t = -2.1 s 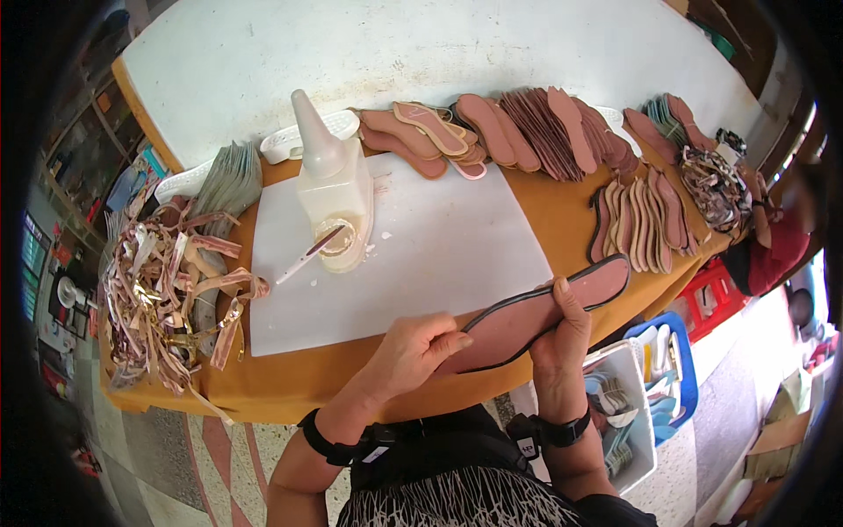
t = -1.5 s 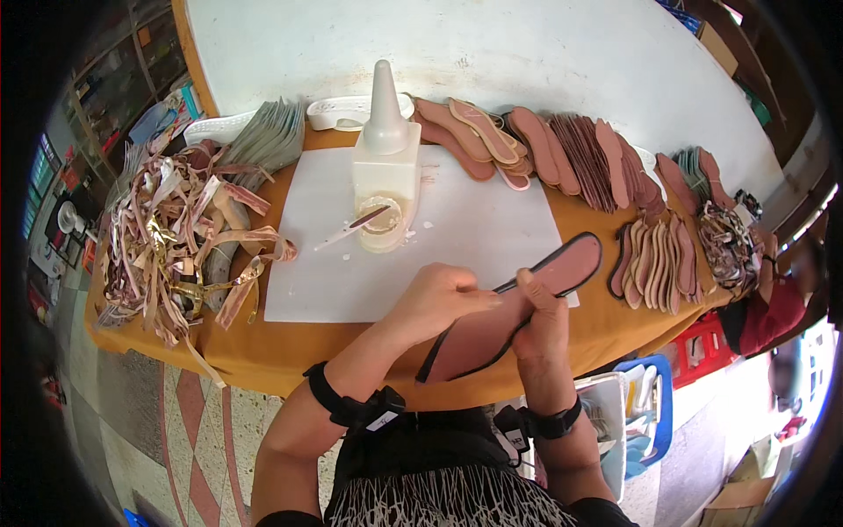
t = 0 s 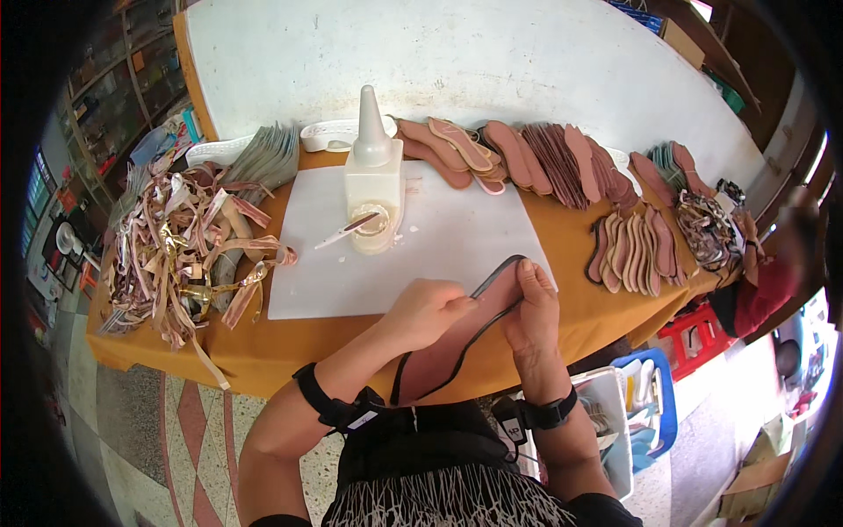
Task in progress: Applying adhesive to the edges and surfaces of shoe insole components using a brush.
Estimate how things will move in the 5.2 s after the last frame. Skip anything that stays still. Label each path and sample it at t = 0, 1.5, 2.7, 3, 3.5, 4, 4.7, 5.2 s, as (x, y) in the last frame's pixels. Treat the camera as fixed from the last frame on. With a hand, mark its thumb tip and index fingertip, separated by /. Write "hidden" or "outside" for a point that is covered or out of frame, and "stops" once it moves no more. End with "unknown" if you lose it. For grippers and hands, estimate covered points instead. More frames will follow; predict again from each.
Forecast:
pink pointed insole with black edge trim: (464, 329) (483, 243) (574, 195) (660, 190) (675, 203) (684, 215) (661, 241) (663, 238)
left hand: (471, 305)/(449, 309) (479, 255)/(479, 259) (429, 299)/(427, 295) (339, 326)/(337, 320) (330, 325)/(325, 318) stops
right hand: (526, 261)/(517, 260) (531, 331)/(531, 325) (579, 285)/(569, 288) (659, 239)/(653, 240) (677, 236)/(676, 233) (684, 252)/(685, 249) (665, 268)/(666, 263) (665, 262)/(676, 254)

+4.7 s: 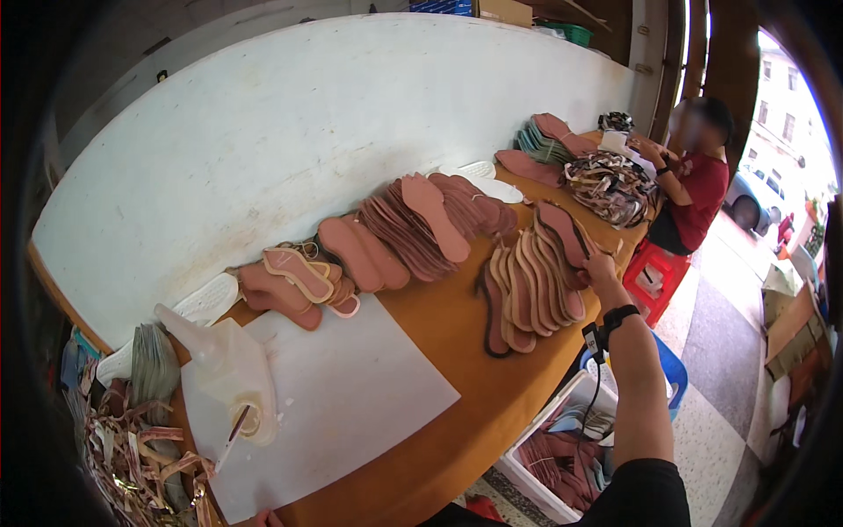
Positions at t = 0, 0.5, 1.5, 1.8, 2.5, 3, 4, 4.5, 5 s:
pink pointed insole with black edge trim: (565, 237) (565, 240) (562, 258) stops
tan-pink edging strip: hidden hidden hidden hidden hidden hidden (321, 497) (339, 485) (354, 479)
left hand: (272, 513)/(267, 510) (275, 512)/(269, 509) (277, 508)/(276, 507) outside unknown
right hand: (584, 259)/(582, 254) (580, 261)/(589, 244) (467, 364)/(465, 354) (468, 365)/(467, 360) (458, 379)/(465, 369) (469, 368)/(472, 361) (320, 484)/(314, 482) (381, 424)/(372, 430) (458, 370)/(447, 374)

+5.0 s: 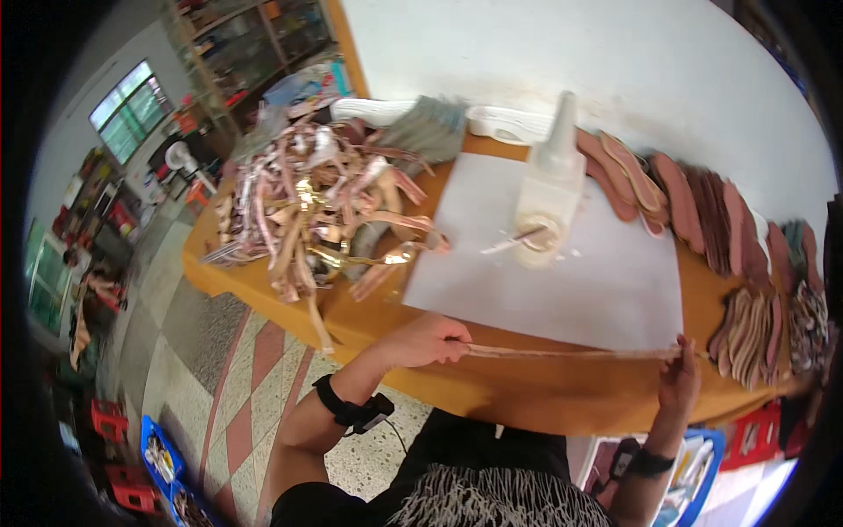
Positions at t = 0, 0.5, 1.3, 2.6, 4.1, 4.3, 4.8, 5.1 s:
tan-pink edging strip: (566, 353) (506, 336) (547, 344) stops
tan-pink edging strip: hidden hidden hidden (233, 199) (524, 352) (536, 360) (544, 376) (545, 380)
left hand: (465, 348)/(465, 350) (405, 306)/(406, 312) (192, 210)/(192, 216) (211, 172)/(220, 169) (515, 351)/(509, 350) (528, 353)/(521, 359) (537, 367)/(531, 367) (517, 369)/(518, 364)
right hand: (693, 341)/(682, 337) (645, 344)/(649, 343) (648, 345)/(648, 335) (668, 351)/(668, 346) (571, 369)/(566, 368) (571, 377)/(565, 379) (561, 382)/(558, 383) (601, 392)/(596, 398)

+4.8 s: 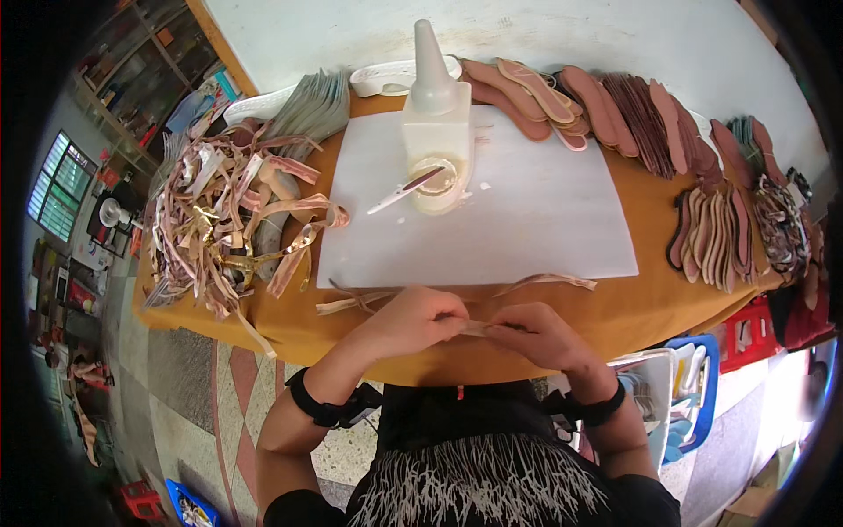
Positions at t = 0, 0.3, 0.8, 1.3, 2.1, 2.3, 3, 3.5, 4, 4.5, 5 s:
tan-pink edging strip: (474, 328) (478, 333) (484, 324) (503, 329) (534, 306) (532, 306) (525, 311) (529, 312) (526, 303) stops
left hand: (462, 320)/(458, 321) (441, 328)/(443, 321) (463, 317)/(457, 314) (435, 325)/(434, 326) (527, 309)/(534, 310) (527, 307)/(533, 309) (515, 315)/(514, 316) (518, 311)/(515, 312) (520, 304)/(518, 311) (510, 300)/(506, 311) (514, 302)/(514, 304)
right hand: (495, 331)/(494, 331) (545, 332)/(542, 339) (527, 332)/(523, 338) (586, 324)/(581, 328) (558, 298)/(521, 300) (547, 287)/(526, 285) (548, 294)/(531, 299) (552, 291)/(541, 291) (531, 301)/(529, 297) (529, 310)/(524, 294) (532, 302)/(524, 295)

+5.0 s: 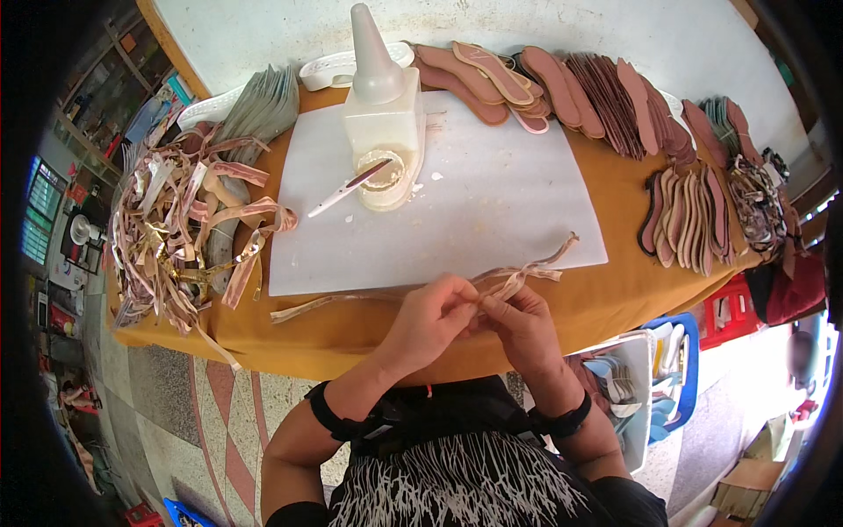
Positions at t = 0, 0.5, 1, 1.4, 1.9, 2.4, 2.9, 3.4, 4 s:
tan-pink edging strip: (490, 296) (491, 307) (432, 282) (401, 261) (393, 270) (407, 258) stops
tan-pink edging strip: hidden hidden hidden hidden hidden hidden (146, 206) (63, 200) (125, 213)
left hand: (471, 300)/(471, 302) (448, 328)/(454, 331) (353, 303)/(361, 301) (300, 287)/(305, 288) (285, 298)/(283, 297) (136, 214)/(138, 208) (139, 211)/(138, 209) (55, 183)/(59, 184) (121, 193)/(124, 202)
right hand: (490, 300)/(482, 293) (531, 280)/(529, 277) (517, 259)/(520, 262) (476, 247)/(472, 247) (466, 246)/(460, 248) (476, 265)/(455, 279) (467, 279)/(453, 283) (463, 281)/(450, 287) (427, 295)/(416, 292)

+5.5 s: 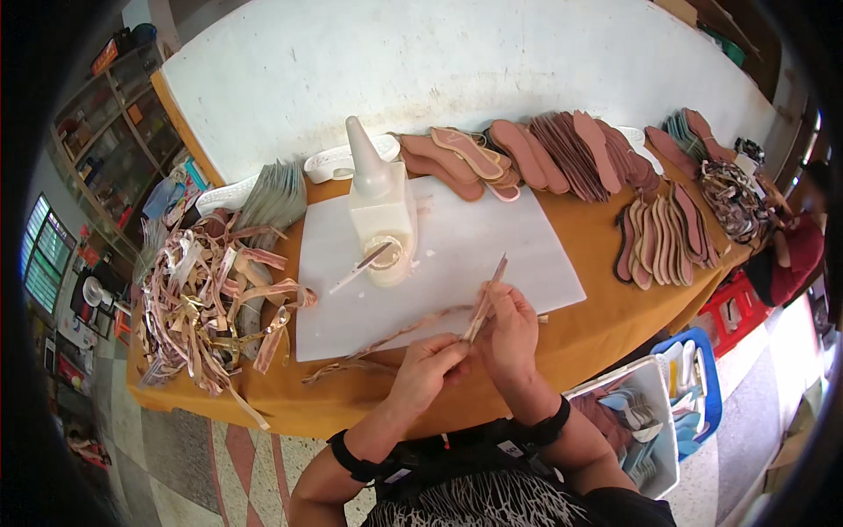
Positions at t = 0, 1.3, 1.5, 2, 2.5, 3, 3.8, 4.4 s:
tan-pink edging strip: (474, 325) (494, 342) (495, 339) (492, 345) (487, 345) (485, 346) stops
left hand: (464, 343)/(473, 355) (480, 348)/(490, 354) (483, 346)/(489, 349) (481, 351)/(478, 350) (481, 347)/(479, 347) (475, 351)/(475, 341) (467, 348)/(466, 351) (470, 341)/(466, 343)
right hand: (496, 286)/(484, 291) (497, 333)/(477, 329) (496, 330)/(481, 325) (502, 328)/(490, 333) (496, 336)/(485, 336) (500, 333)/(491, 340) (487, 352)/(481, 348) (483, 336)/(476, 344)

